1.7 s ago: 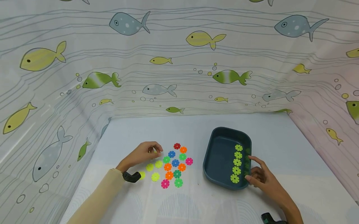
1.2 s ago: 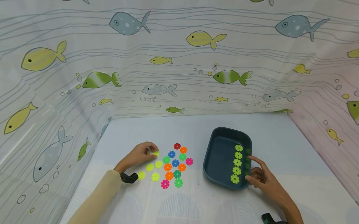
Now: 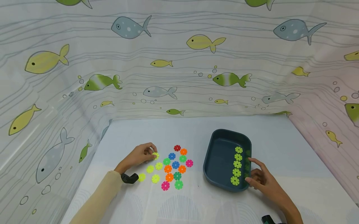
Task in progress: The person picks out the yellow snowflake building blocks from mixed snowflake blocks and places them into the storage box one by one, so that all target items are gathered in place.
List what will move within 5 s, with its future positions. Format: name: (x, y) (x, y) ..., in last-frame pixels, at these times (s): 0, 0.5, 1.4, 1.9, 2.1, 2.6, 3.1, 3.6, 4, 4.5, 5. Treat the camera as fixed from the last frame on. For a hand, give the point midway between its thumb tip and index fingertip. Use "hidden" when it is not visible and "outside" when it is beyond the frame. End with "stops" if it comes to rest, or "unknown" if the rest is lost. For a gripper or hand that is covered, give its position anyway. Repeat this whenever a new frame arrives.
yellow snowflake block: (156, 156) (156, 156) (160, 153) (164, 152) (166, 151) (174, 150) (182, 149) (193, 149) (203, 149) (216, 146) (226, 145)
left hand: (153, 156) (153, 155) (156, 154) (161, 152) (163, 151) (170, 150) (179, 149) (190, 150) (200, 150) (212, 147) (224, 144)

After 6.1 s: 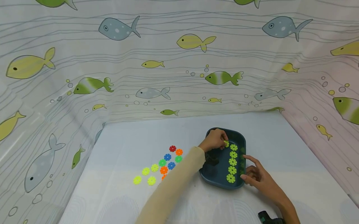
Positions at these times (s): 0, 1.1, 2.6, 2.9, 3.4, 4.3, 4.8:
left hand: (225, 143) (225, 143) (196, 148) (186, 151) (174, 156) (155, 167) (152, 169)

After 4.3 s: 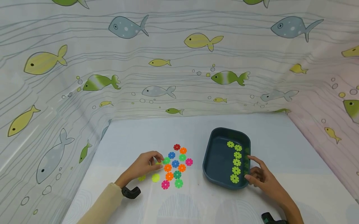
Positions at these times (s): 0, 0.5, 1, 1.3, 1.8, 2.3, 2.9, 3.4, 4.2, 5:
yellow snowflake block: (159, 165) (159, 165) (159, 165) (158, 166) (159, 166) (162, 163) (168, 158) (173, 156) (184, 153) (197, 152)
left hand: (159, 164) (156, 166) (155, 166) (154, 166) (155, 166) (158, 163) (165, 160) (170, 158) (180, 155) (193, 154)

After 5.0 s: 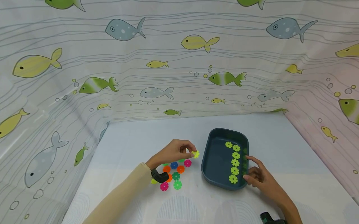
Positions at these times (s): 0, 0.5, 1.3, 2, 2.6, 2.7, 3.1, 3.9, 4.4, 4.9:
yellow snowflake block: (195, 154) (206, 153) (221, 152) (231, 152) stops
left hand: (192, 155) (202, 154) (217, 152) (228, 153) (228, 152) (228, 152) (228, 152) (228, 150) (226, 147) (213, 149)

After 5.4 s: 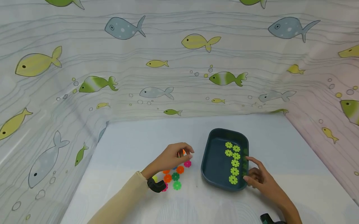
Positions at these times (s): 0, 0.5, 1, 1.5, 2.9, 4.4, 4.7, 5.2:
yellow snowflake block: (148, 170) (148, 170) (148, 170) (148, 170) (148, 169) (166, 158) (170, 157) (176, 156)
left hand: (189, 156) (170, 162) (155, 165) (145, 170) (145, 168) (163, 159) (167, 158) (173, 156)

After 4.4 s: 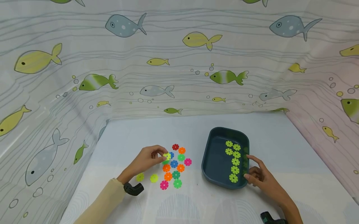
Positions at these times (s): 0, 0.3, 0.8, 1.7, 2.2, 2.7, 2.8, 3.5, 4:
yellow snowflake block: (167, 156) (171, 155) (177, 154) (188, 153) (196, 153) (203, 153) (205, 152) (218, 157) (225, 157)
left hand: (163, 157) (167, 156) (173, 155) (185, 153) (192, 154) (200, 154) (201, 154) (215, 157) (221, 157)

